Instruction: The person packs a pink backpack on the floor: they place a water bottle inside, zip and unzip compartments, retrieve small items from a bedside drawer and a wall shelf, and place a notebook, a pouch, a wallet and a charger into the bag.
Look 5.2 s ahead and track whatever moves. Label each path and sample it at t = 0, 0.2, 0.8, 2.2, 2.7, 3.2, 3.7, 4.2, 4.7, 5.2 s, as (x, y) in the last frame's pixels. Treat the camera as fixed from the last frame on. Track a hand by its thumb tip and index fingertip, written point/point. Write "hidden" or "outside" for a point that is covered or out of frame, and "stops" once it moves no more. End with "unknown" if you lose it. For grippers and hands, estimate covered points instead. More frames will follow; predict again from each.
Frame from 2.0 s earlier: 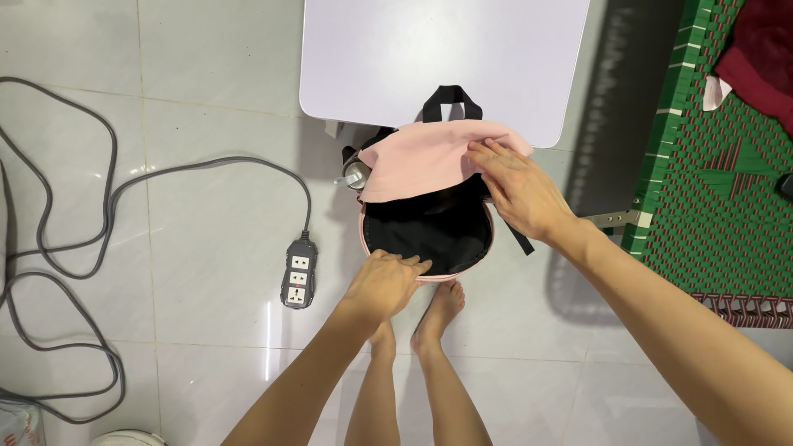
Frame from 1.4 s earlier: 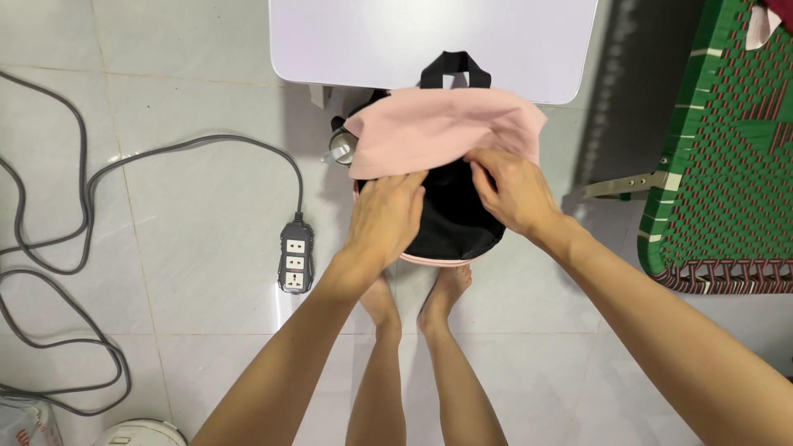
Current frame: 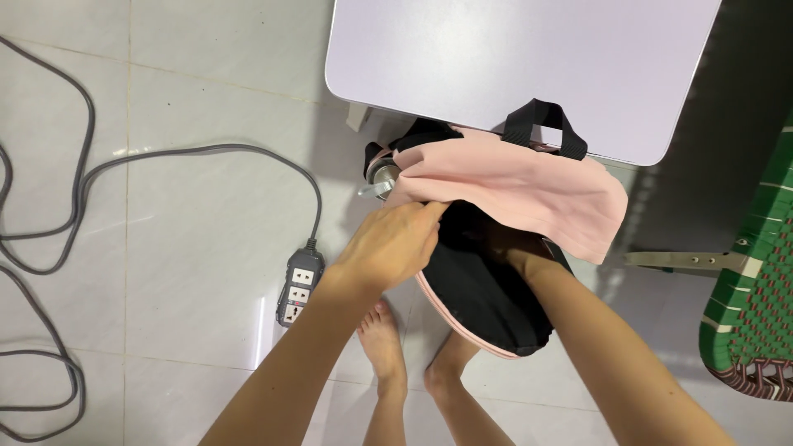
pink backpack: (493, 223) (495, 215) (487, 226) (493, 235) (495, 242) (496, 224) (489, 224) (502, 232) (504, 261) (504, 261)
white tube with dark blue cap: hidden hidden (447, 233) (457, 259) (442, 251) (419, 226) (413, 226) (429, 243) (452, 339) outside
pale yellow tube: hidden hidden hidden hidden hidden hidden hidden hidden (463, 323) outside
white sunscreen bottle with light blue cap: hidden hidden hidden hidden hidden hidden hidden hidden (610, 394) outside
left hand: (427, 223)/(438, 206) (421, 219)/(428, 210) (443, 247)/(436, 218) (451, 265)/(449, 225) (455, 255)/(445, 216) (435, 236)/(431, 197) (429, 237)/(426, 200) (427, 256)/(429, 224) (470, 354)/(466, 333) outside
right hand: (481, 231)/(477, 222) (483, 228)/(479, 220) (497, 212)/(495, 208) (494, 209)/(497, 197) (490, 210)/(494, 196) (447, 188)/(450, 174) (451, 215)/(453, 197) (450, 204)/(454, 187) (595, 422)/(585, 396) outside

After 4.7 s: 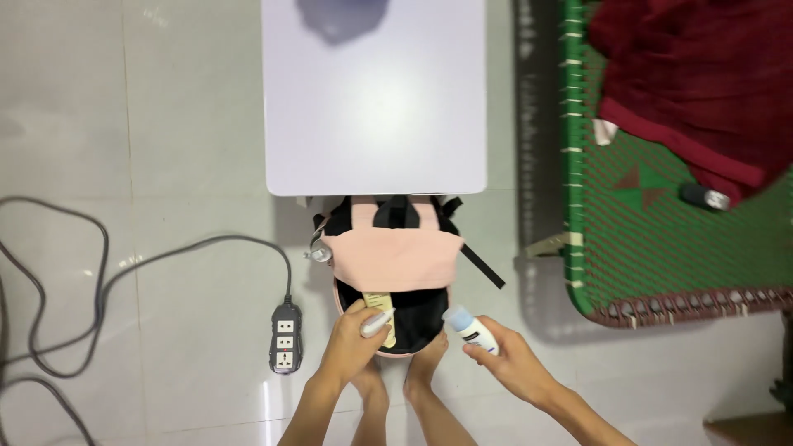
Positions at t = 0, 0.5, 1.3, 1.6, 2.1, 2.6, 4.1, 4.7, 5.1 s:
white tube with dark blue cap: (375, 323) (492, 428) hidden hidden hidden hidden hidden hidden hidden
pale yellow tube: (380, 312) (510, 376) hidden hidden hidden hidden hidden hidden hidden
white sunscreen bottle with light blue cap: (472, 331) (675, 385) hidden hidden hidden hidden hidden hidden hidden
left hand: (387, 329)/(384, 319) (502, 416)/(509, 397) unknown
right hand: (464, 349)/(462, 338) (645, 368)/(604, 353) unknown

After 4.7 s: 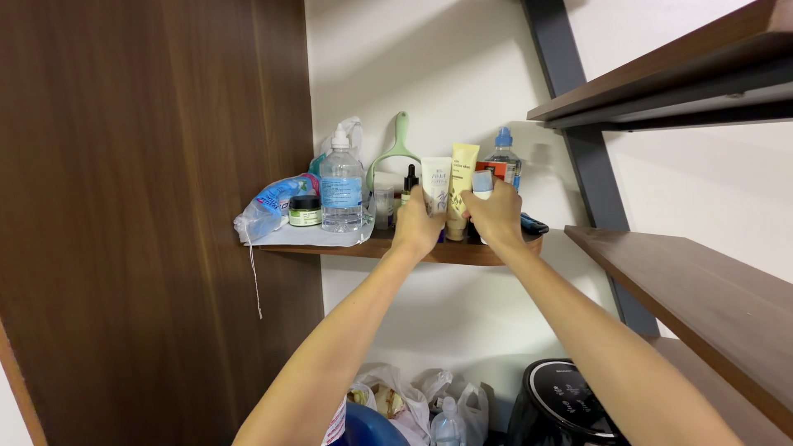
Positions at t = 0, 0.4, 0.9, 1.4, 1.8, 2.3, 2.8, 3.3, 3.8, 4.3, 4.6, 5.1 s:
pale yellow tube: (461, 188) (455, 186) (452, 185) (454, 183) (454, 183) (453, 191) (450, 193) (447, 192) (447, 201) hidden hidden hidden
white sunscreen bottle with light blue cap: (482, 192) (468, 199) (470, 210) (475, 228) (448, 236) (395, 198) (392, 201) (392, 199) (388, 215) hidden hidden hidden
left hand: (447, 212)/(429, 199) (450, 224)/(429, 224) (439, 226)/(427, 227) (450, 218)/(447, 222) (448, 251)/(441, 245) (401, 213)/(386, 211) (397, 224)/(384, 213) (397, 225)/(382, 216) (331, 316)/(329, 302) unknown
right hand: (463, 194)/(469, 193) (453, 213)/(466, 200) (457, 219)/(469, 211) (472, 182)/(463, 201) (440, 213)/(441, 225) (455, 195)/(463, 216) (445, 225)/(461, 235) (442, 229)/(458, 236) (415, 277)/(415, 288) outside unknown

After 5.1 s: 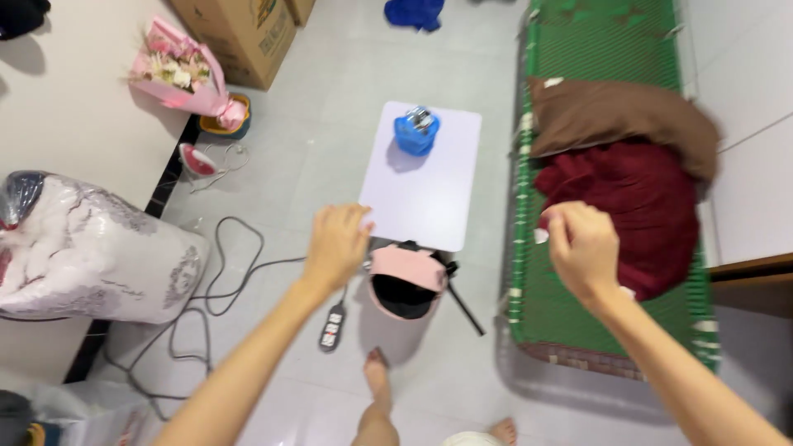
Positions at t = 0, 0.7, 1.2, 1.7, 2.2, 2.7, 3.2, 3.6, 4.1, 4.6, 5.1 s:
pink backpack: (406, 279) (402, 272) (409, 271) (409, 276) (411, 277) (409, 264) (409, 269) (409, 270) (404, 265) (403, 263) (398, 273)
spiral notebook with whale cover: hidden hidden hidden hidden hidden hidden hidden hidden (412, 285) (405, 285) (399, 260)
left hand: (369, 227)/(367, 210) (390, 279)/(391, 272) (392, 298)/(394, 282) (401, 291)/(395, 286) (396, 299)/(387, 283) (392, 264)/(394, 259) (390, 269)/(391, 265) (394, 265)/(395, 260) (393, 278)/(396, 273) (382, 284)/(388, 276) (367, 241)/(377, 231)
right hand: (554, 216)/(550, 221) (401, 278)/(397, 273) (423, 261)/(409, 253) (426, 260)/(413, 256) (427, 258)/(416, 257) (421, 253)/(410, 249) (414, 251)/(408, 250) (413, 252)/(410, 252) (415, 256)/(412, 257) (417, 256)/(414, 260) (418, 236)/(414, 250)

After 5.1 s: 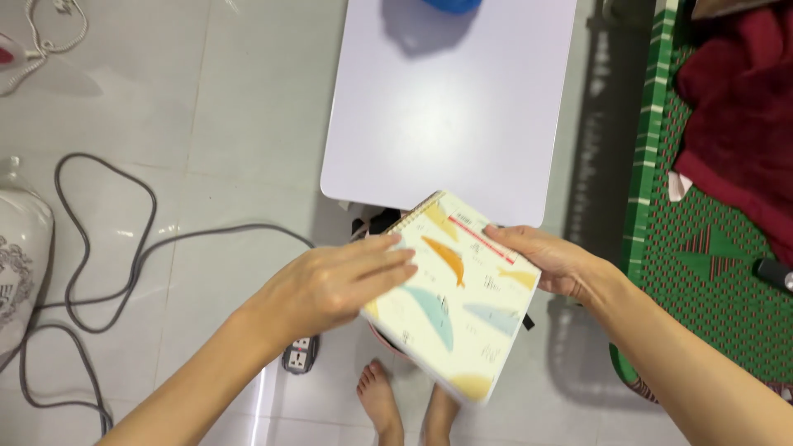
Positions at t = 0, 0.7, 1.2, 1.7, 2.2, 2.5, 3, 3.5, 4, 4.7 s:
pink backpack: (382, 225) (382, 225) (382, 225) (382, 225) (382, 225) (382, 225) (447, 266) (434, 268) (439, 272) (430, 291)
spiral notebook with whale cover: (449, 295) (486, 156) (475, 153) stops
flat white packet in clear plastic: hidden (366, 168) (392, 196) (503, 288) (520, 308) (500, 278) (439, 234) (434, 252) hidden hidden
left hand: (376, 280)/(409, 260) (332, 181)/(332, 173) (338, 209)/(341, 196) (454, 268)/(456, 255) (483, 281)/(482, 271) (441, 285)/(435, 266) (403, 286)/(397, 248) (404, 330)/(418, 324) (447, 303)/(440, 306) (423, 254)/(413, 245)
right hand: (486, 227)/(467, 250) (548, 157)/(539, 159) (528, 185)/(503, 188) (535, 287)/(522, 278) (534, 319)/(522, 298) (511, 294)/(506, 275) (463, 240)/(456, 241) (448, 253)/(445, 246) (440, 260)/(438, 255) (448, 261)/(447, 257)

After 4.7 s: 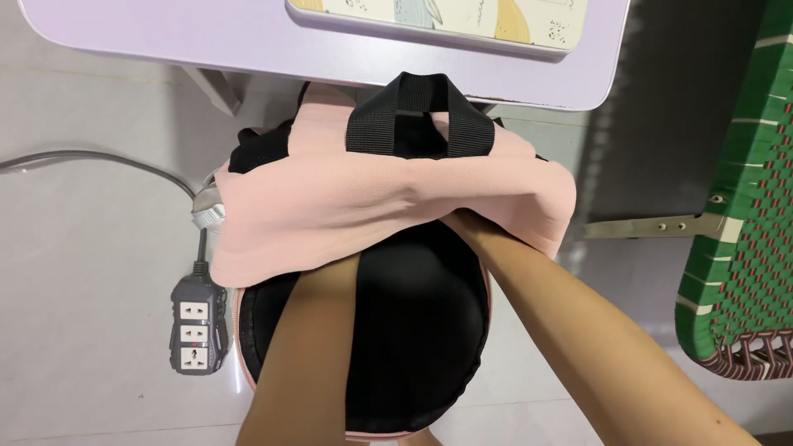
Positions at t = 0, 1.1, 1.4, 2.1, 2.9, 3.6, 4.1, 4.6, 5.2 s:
pink backpack: (384, 248) (377, 278) (377, 278) (377, 278) (382, 277) (361, 246) (409, 215) (375, 244) (375, 244)
beige zip wallet: hidden (445, 392) (473, 387) (536, 364) (442, 257) (388, 240) hidden hidden hidden
black hair claw clip: hidden (318, 353) (291, 380) (224, 423) (358, 445) (356, 398) (335, 269) (345, 279) (403, 271)
left hand: (372, 185)/(357, 172) (326, 391)/(332, 345) (326, 423)/(333, 354) (242, 382)/(286, 379) (340, 435)/(345, 415) outside/(348, 404) (362, 299)/(351, 266) (368, 306)/(352, 258) (404, 310)/(385, 253)
right hand: (412, 195)/(409, 188) (481, 424)/(479, 374) (509, 439)/(528, 373) (648, 372)/(625, 278) (492, 288)/(483, 250) (433, 253)/(397, 216) (416, 210)/(401, 188) (378, 265)/(361, 256) (429, 277)/(408, 245)

